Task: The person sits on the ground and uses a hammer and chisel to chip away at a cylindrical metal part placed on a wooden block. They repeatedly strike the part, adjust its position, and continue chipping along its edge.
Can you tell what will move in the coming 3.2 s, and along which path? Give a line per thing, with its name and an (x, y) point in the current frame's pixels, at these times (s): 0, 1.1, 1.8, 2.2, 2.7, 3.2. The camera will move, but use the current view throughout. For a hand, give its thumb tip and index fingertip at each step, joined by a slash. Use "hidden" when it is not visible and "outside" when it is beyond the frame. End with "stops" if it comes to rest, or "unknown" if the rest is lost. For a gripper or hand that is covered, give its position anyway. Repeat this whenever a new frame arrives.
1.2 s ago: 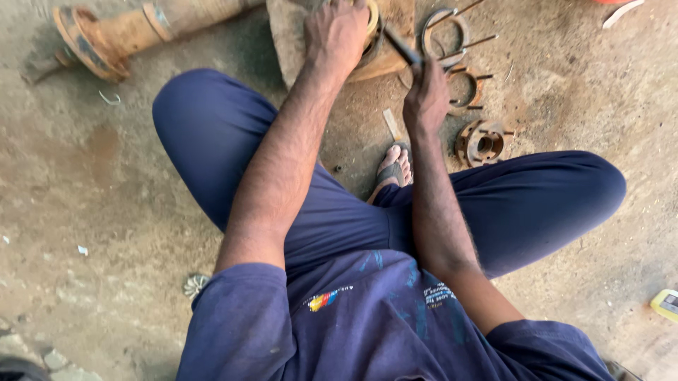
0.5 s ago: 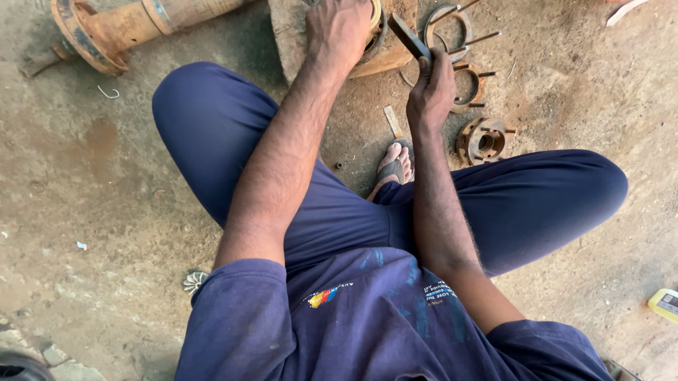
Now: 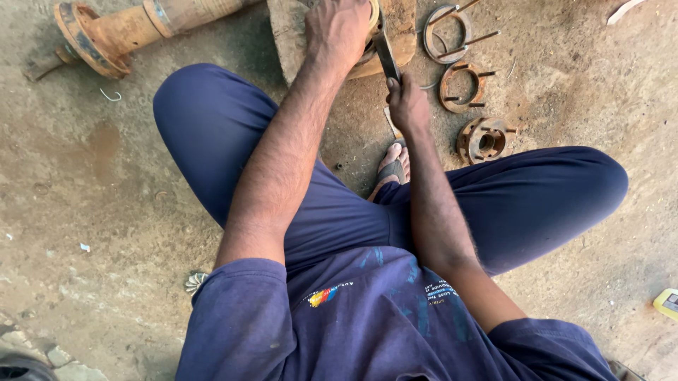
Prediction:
flat dark steel bar tool: (388, 61) (379, 64) (414, 45) (374, 63) (374, 70) (366, 81)
right hand: (400, 72)/(402, 81) (381, 81)/(382, 86) (402, 68)/(397, 70) (376, 80)/(372, 92) (371, 84)/(369, 96) (363, 92)/(362, 98)

